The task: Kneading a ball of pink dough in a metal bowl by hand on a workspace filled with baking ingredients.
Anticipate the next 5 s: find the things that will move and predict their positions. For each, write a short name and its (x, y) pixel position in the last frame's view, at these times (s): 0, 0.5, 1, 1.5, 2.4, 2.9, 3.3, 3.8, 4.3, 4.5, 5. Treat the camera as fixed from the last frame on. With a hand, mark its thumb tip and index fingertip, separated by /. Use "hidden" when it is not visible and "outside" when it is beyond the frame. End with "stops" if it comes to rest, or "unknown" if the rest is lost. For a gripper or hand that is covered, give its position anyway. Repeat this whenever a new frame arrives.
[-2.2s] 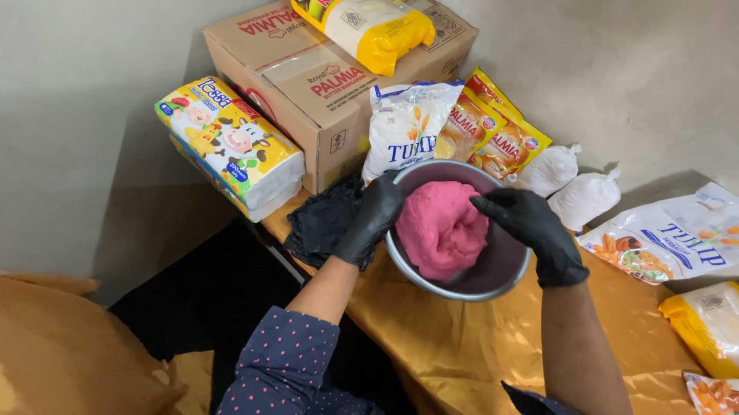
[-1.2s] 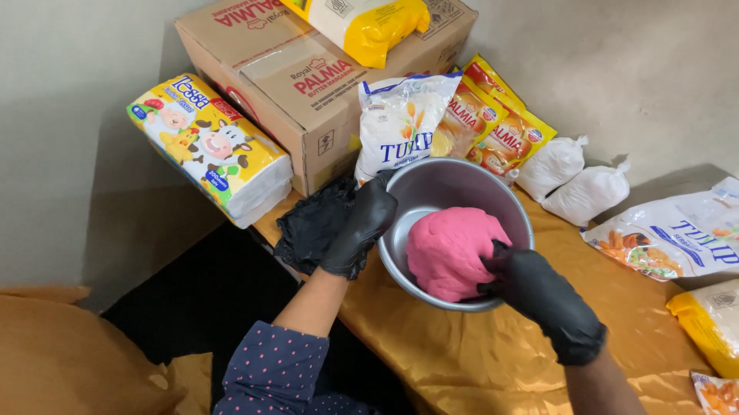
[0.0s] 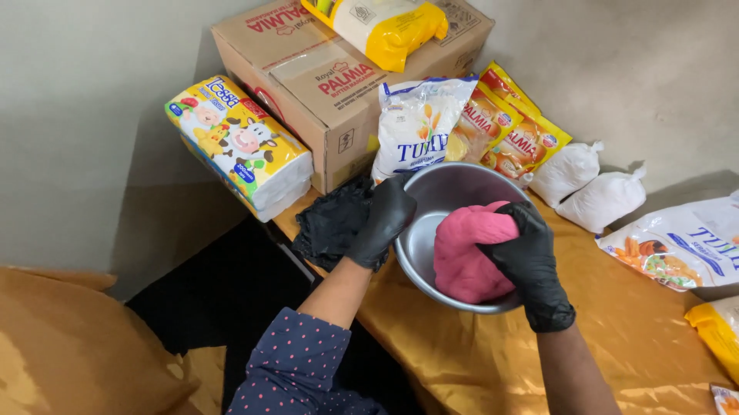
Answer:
pink dough ball: (476, 254) (496, 224) (450, 238) (455, 241) (478, 258) (453, 252) (455, 247) (458, 242) (452, 252) stops
metal mixing bowl: (466, 237) (467, 242) (464, 246) (468, 245) (462, 253) (467, 262) stops
left hand: (409, 198)/(420, 175) (412, 198)/(426, 171) (425, 194)/(434, 172) (429, 190)/(428, 181) (404, 216)/(415, 190) (425, 209)/(427, 185) (419, 291)/(441, 269) (458, 251)/(440, 265) (472, 279)/(449, 287) (471, 256)/(453, 260) (442, 256)/(437, 251)
right hand: (469, 238)/(490, 215) (503, 215)/(536, 204) (451, 305)/(452, 254) (446, 239)/(471, 189) (483, 244)/(507, 222) (462, 310)/(443, 276) (477, 306)/(459, 272) (492, 272)/(473, 255) (468, 264)/(460, 255) (492, 268)/(472, 253) (465, 278)/(466, 276)

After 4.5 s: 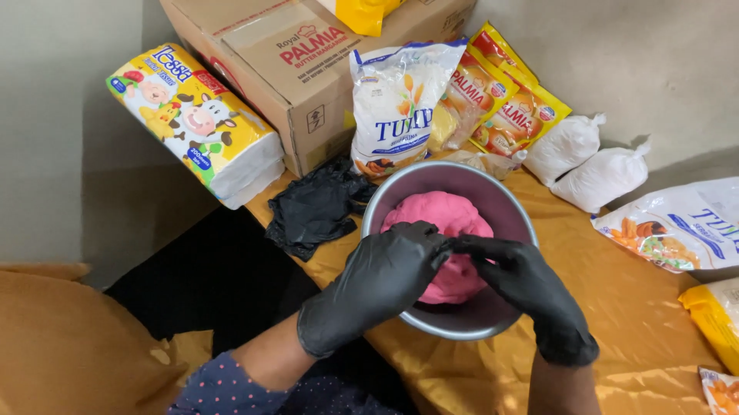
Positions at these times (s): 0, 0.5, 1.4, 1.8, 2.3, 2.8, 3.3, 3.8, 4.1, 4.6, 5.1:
pink dough ball: (439, 244) (439, 243) (439, 260) (439, 256) (440, 250) (437, 250) (439, 265) (440, 277) (440, 270) (438, 253) (443, 258)
left hand: (451, 254)/(433, 256) (425, 247)/(420, 241) (450, 249)/(444, 237) (429, 237)/(420, 237) (427, 300)/(428, 270) (431, 298)/(428, 253) (460, 242)/(461, 201) (477, 239)/(459, 241) (434, 267)/(436, 246) (435, 311)/(463, 230) (418, 305)/(399, 288)
right hand: (477, 261)/(457, 245) (450, 270)/(452, 266) (455, 254)/(465, 235) (467, 259)/(460, 232) (436, 309)/(437, 268) (440, 273)/(433, 261) (460, 222)/(473, 210) (444, 242)/(461, 212) (467, 293)/(464, 238) (436, 244)/(436, 220) (466, 318)/(448, 304)

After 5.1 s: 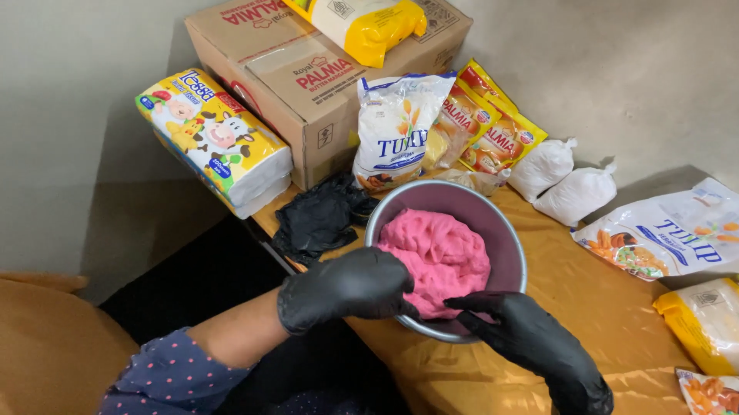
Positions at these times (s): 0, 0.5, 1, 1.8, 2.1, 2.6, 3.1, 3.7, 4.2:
pink dough ball: (433, 261) (426, 268) (425, 272) (458, 262) (444, 268) (435, 260) (434, 262) (432, 285) (431, 278)
left hand: (411, 306)/(394, 292) (403, 257)/(395, 257) (413, 198)/(401, 189) (398, 207)/(409, 185) (400, 207)/(405, 202) (411, 191)/(396, 204) (420, 192)/(404, 201) (414, 199)/(399, 197) (432, 189)/(414, 201)
right hand: (456, 315)/(439, 305) (442, 297)/(436, 287) (384, 278)/(391, 214) (459, 226)/(489, 217) (470, 297)/(467, 271) (443, 304)/(445, 305) (471, 231)/(473, 211) (441, 302)/(441, 297) (492, 266)/(481, 267)

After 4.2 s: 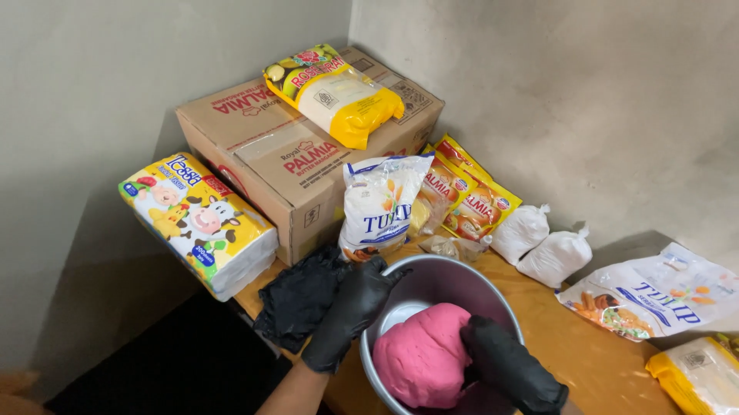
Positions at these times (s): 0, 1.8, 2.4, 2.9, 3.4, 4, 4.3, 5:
pink dough ball: (425, 354) (421, 326) (420, 338) (433, 357) (425, 347) (416, 336) (423, 333) (424, 337)
left hand: (420, 262)/(403, 273) (405, 264)/(395, 273) (406, 263)/(396, 264) (409, 266)/(399, 268) (414, 256)/(406, 262) (407, 268)/(401, 271) (401, 274)/(396, 273) (410, 270)/(405, 273)
right hand: (486, 340)/(475, 339) (446, 300)/(456, 296) (392, 288)/(414, 273) (455, 372)/(450, 344) unknown

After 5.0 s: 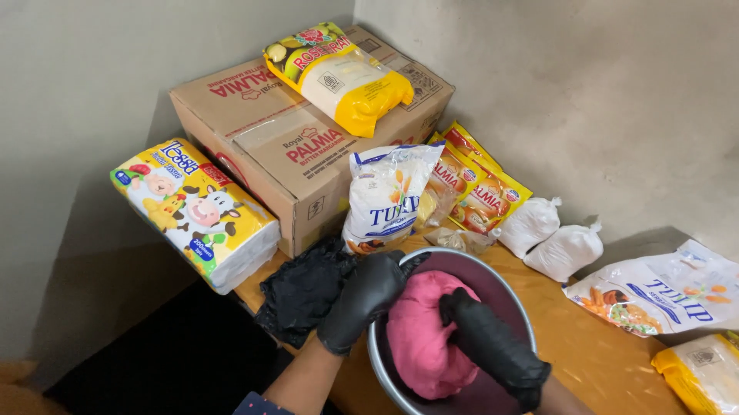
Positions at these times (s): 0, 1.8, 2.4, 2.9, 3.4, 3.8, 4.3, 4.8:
pink dough ball: (431, 333) (436, 341) (434, 335) (429, 355) (441, 349) (433, 338) (442, 327) (455, 324)
left hand: (417, 265)/(411, 268) (425, 263)/(412, 266) (416, 254)/(407, 270) (402, 272)/(404, 266) (412, 275)/(410, 271) (422, 260)/(415, 260) stops
right hand: (448, 296)/(441, 312) (496, 313)/(508, 308) (451, 276)/(455, 285) (442, 362)/(430, 328) (474, 316)/(469, 294) (460, 346)/(435, 288) (421, 351)/(426, 327) (483, 332)/(481, 299)

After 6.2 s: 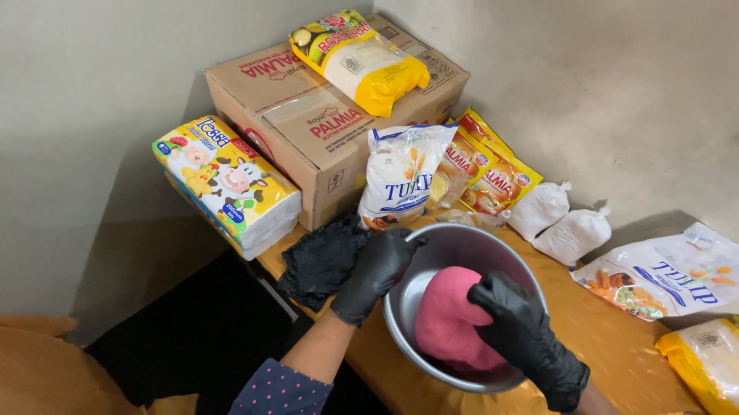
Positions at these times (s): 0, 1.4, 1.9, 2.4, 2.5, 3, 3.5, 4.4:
pink dough ball: (458, 319) (439, 298) (446, 306) (443, 289) (440, 287) (435, 285) (447, 283) (441, 289)
left hand: (422, 241)/(419, 251) (430, 218)/(422, 229) (409, 237)/(408, 234) (427, 237)/(416, 236) (424, 233)/(419, 230) (403, 237)/(414, 219) (410, 236)/(419, 219) (414, 225)/(421, 216)
right hand: (492, 307)/(473, 299) (407, 270)/(429, 239) (455, 279)/(475, 268) (460, 322)/(474, 292) (451, 318)/(464, 284) (438, 318)/(443, 259) (438, 266)/(455, 253) (439, 300)/(439, 284)

